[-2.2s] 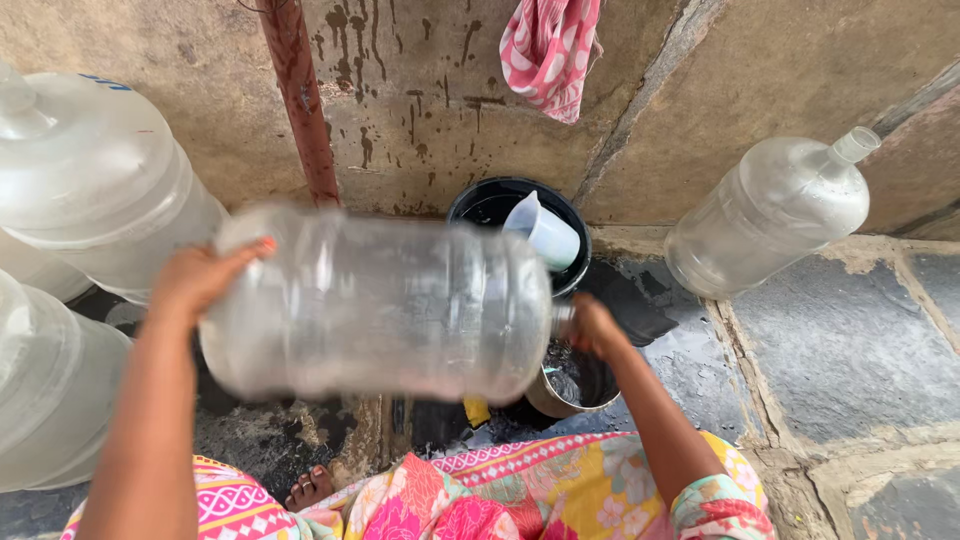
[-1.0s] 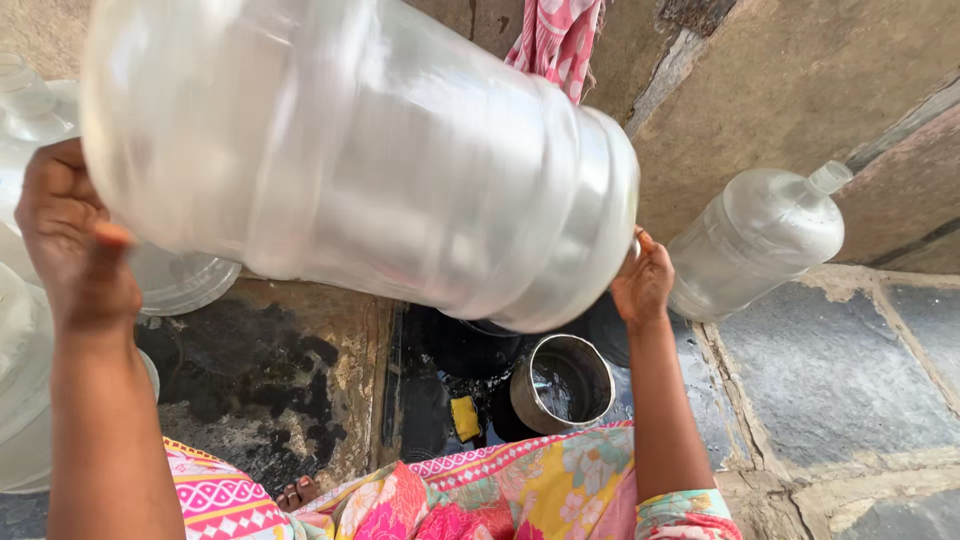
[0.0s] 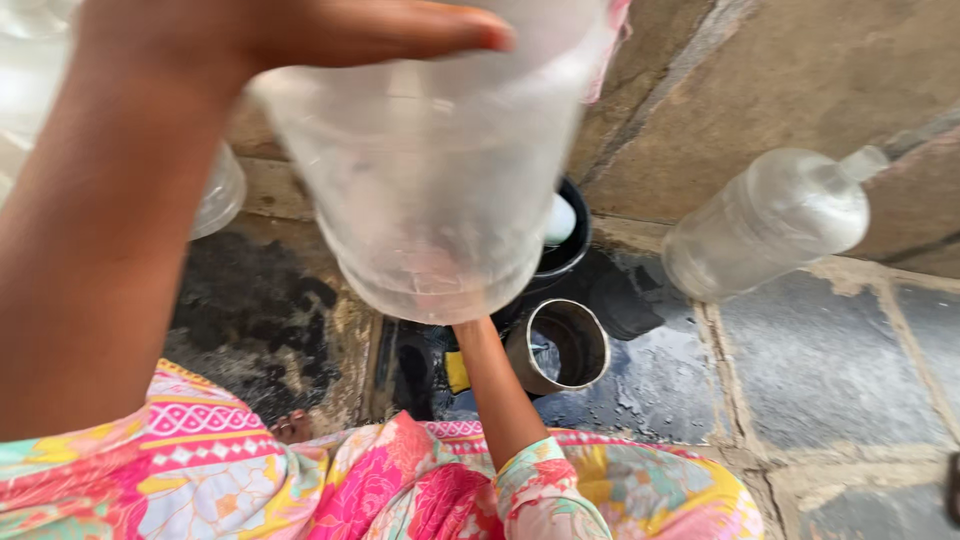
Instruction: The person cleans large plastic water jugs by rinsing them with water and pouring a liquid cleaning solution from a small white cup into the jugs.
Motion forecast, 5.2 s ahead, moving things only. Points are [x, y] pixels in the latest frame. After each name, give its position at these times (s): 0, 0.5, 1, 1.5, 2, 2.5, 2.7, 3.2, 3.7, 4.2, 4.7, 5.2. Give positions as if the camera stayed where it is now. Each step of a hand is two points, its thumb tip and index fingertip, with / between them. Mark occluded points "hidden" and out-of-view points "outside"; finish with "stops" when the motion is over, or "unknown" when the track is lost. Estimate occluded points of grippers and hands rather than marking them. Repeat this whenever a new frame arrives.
large clear plastic water jug: [432, 150] [520, 114] [497, 92] [508, 74] [412, 88] [369, 87] [360, 85] [392, 101] [363, 121] [353, 134] [450, 75] [425, 42]
right hand: [460, 248]/[434, 236] [450, 220]/[427, 203] [447, 194]/[427, 177] [442, 191]/[425, 176] [444, 191]/[428, 179] [421, 192]/[406, 181] [412, 195]/[396, 184] [410, 199]/[395, 190] [436, 213]/[419, 203] [588, 292]/[583, 289] [453, 228]/[422, 217] [460, 206]/[434, 189]

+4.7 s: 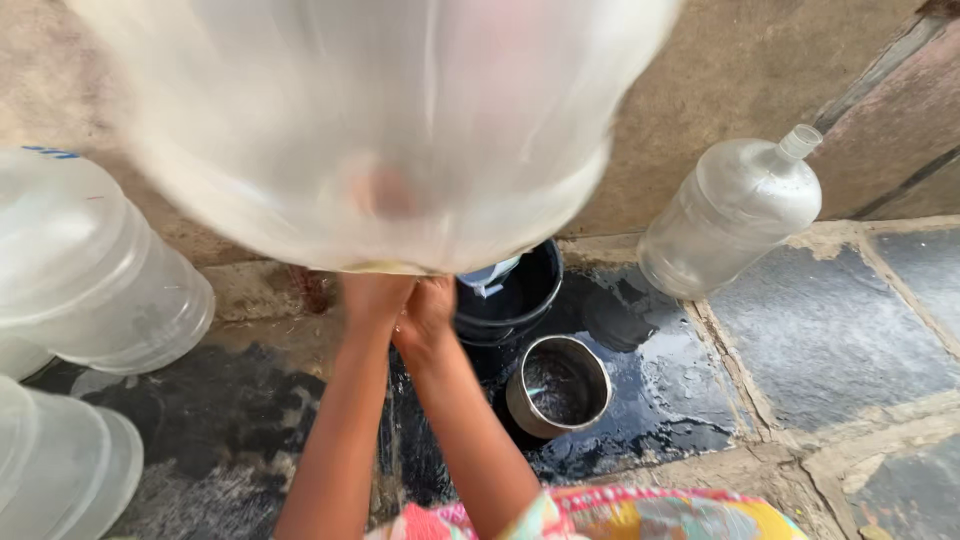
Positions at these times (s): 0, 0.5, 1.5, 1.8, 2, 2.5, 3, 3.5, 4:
large clear plastic water jug: [382, 112] [349, 85] [240, 181] [332, 297] [337, 307] [360, 291] stops
small white plastic cup with spout: [487, 272] [487, 272] [487, 272] [487, 272] [487, 272] [487, 272] [442, 180] [367, 99] [214, 106]
left hand: [421, 245]/[384, 210] [424, 240]/[387, 202] [490, 228]/[492, 209] [362, 223]/[430, 186] [338, 243]/[389, 202] [324, 241]/[342, 265] [383, 258]/[339, 225] [386, 245]/[334, 193] [380, 227]/[341, 184]
right hand: [416, 264]/[384, 258] [419, 241]/[389, 228] [508, 197]/[507, 215] [355, 184]/[366, 178] [295, 216]/[321, 212] [465, 215]/[500, 179] [490, 219]/[490, 195] [497, 128]/[488, 104] [400, 90]/[382, 48]

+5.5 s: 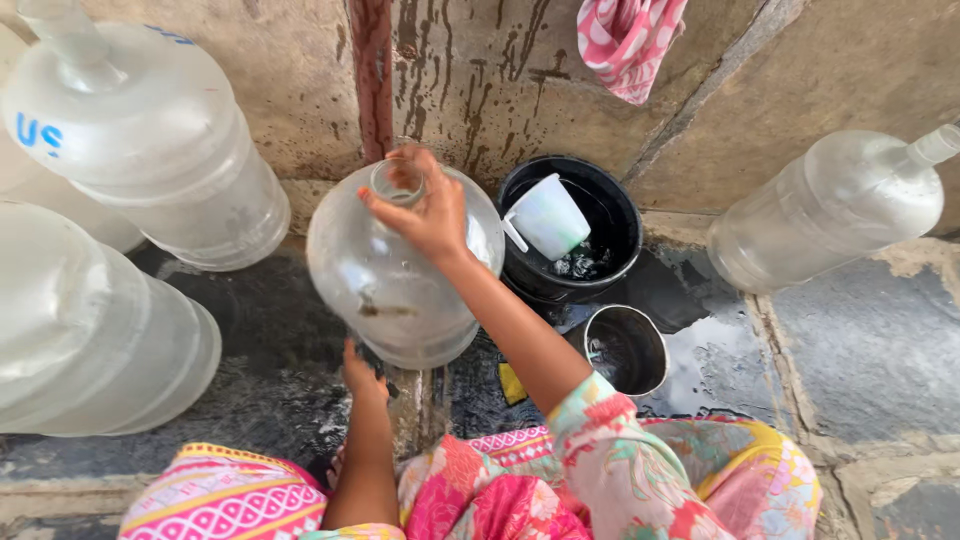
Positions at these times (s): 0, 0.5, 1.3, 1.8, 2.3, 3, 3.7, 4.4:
large clear plastic water jug: [405, 267] [433, 154] [493, 122] [503, 78] [464, 279] [435, 203] [488, 157] [448, 115]
left hand: [345, 337]/[352, 346] [329, 292]/[344, 262] [349, 151]/[296, 37] outside [351, 219]/[326, 227] [330, 196]/[272, 163] [379, 267]/[294, 131] [266, 234]/[242, 133]

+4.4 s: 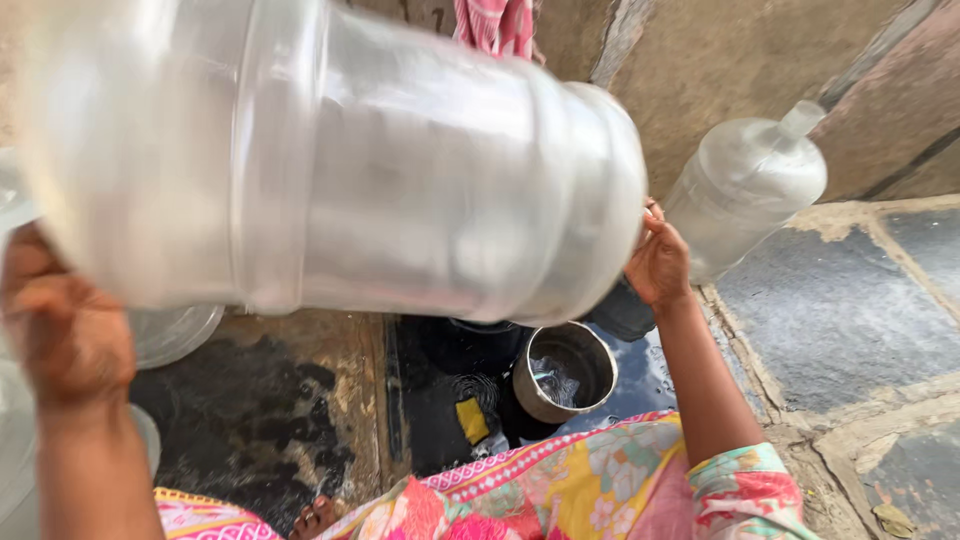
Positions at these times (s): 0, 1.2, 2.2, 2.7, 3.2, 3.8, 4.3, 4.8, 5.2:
large clear plastic water jug: [338, 165] [306, 201] [467, 146] [409, 113] [450, 86] [416, 57] [346, 97] [439, 94] [469, 86]
left hand: [118, 290]/[101, 213] [186, 302]/[101, 239] [132, 3]/outside [342, 241]/[365, 230] [370, 251]/[391, 244] [370, 261]/[394, 251] [348, 249]/[376, 236] [352, 250]/[378, 241] [360, 246]/[385, 239]
right hand: [648, 219]/[626, 206] [606, 215]/[582, 210] [474, 272]/[482, 249] [358, 262]/[371, 226] [376, 232]/[393, 195] [359, 229]/[376, 186] [366, 238]/[385, 195] [366, 255]/[386, 212] [377, 250]/[396, 203]

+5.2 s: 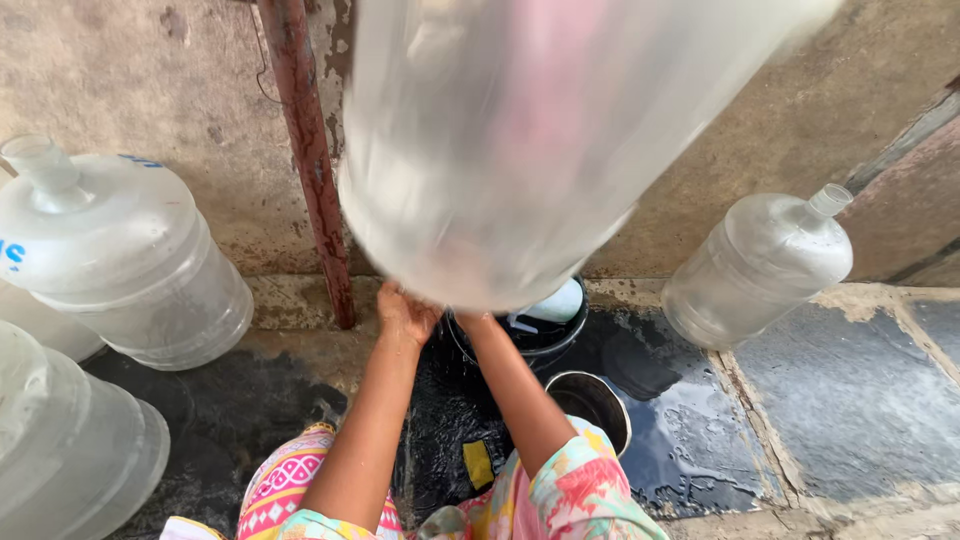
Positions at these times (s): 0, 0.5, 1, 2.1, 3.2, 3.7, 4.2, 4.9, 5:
large clear plastic water jug: [518, 135] [567, 148] [485, 131] [542, 154] [520, 151] [477, 154] [369, 189] [561, 177] [478, 183]
left hand: [397, 271]/[420, 268] [405, 281]/[431, 277] [404, 252]/[426, 251] [283, 200]/[314, 174] [282, 214]/[327, 200] [328, 223]/[352, 165] [215, 220]/[259, 178] [238, 194]/[301, 158] [224, 197]/[282, 169]
right hand: [418, 277]/[440, 235] [411, 287]/[435, 242] [423, 287]/[444, 239] [483, 278]/[477, 273] [483, 286]/[492, 241] [494, 274]/[517, 242] [472, 308]/[473, 267] [497, 275]/[494, 250] [479, 287]/[478, 257]

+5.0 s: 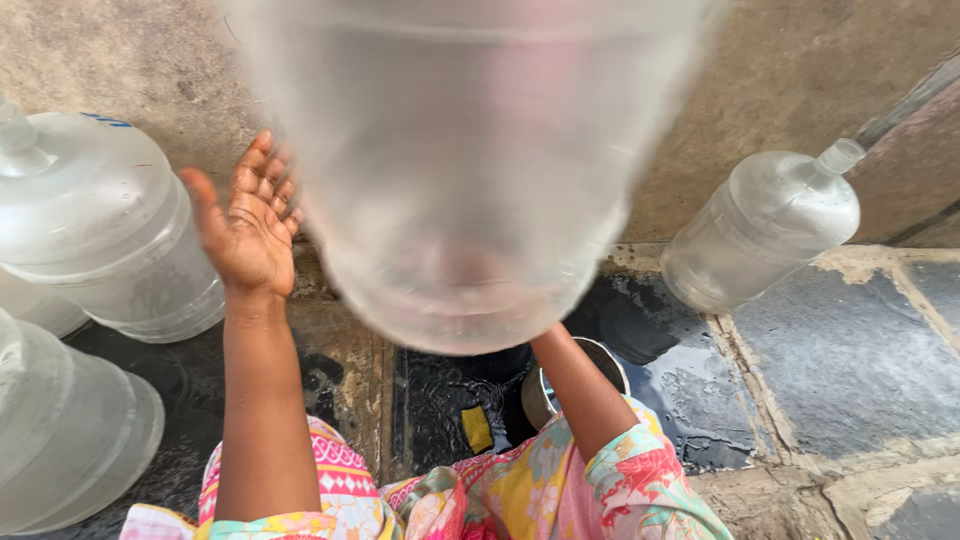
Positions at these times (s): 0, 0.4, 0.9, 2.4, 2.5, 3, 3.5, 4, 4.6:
large clear plastic water jug: [473, 158] [477, 128] [293, 149] [532, 79] [515, 106] [492, 107] [485, 96] [584, 115] [703, 300]
left hand: [199, 170]/[264, 141] [330, 203]/[339, 186] [167, 204]/[213, 148] [394, 220]/[435, 229] [408, 227]/[451, 230] [420, 227]/[460, 224] [431, 219]/[457, 212] [525, 234]/[521, 199] [709, 250]/[702, 234]
right hand: [473, 267]/[472, 236] [473, 248]/[490, 225] [444, 296]/[445, 259] [463, 228]/[482, 185] [450, 251]/[469, 212] [433, 260]/[452, 233] [448, 238]/[464, 222] [529, 218]/[538, 213] [693, 241]/[667, 216]

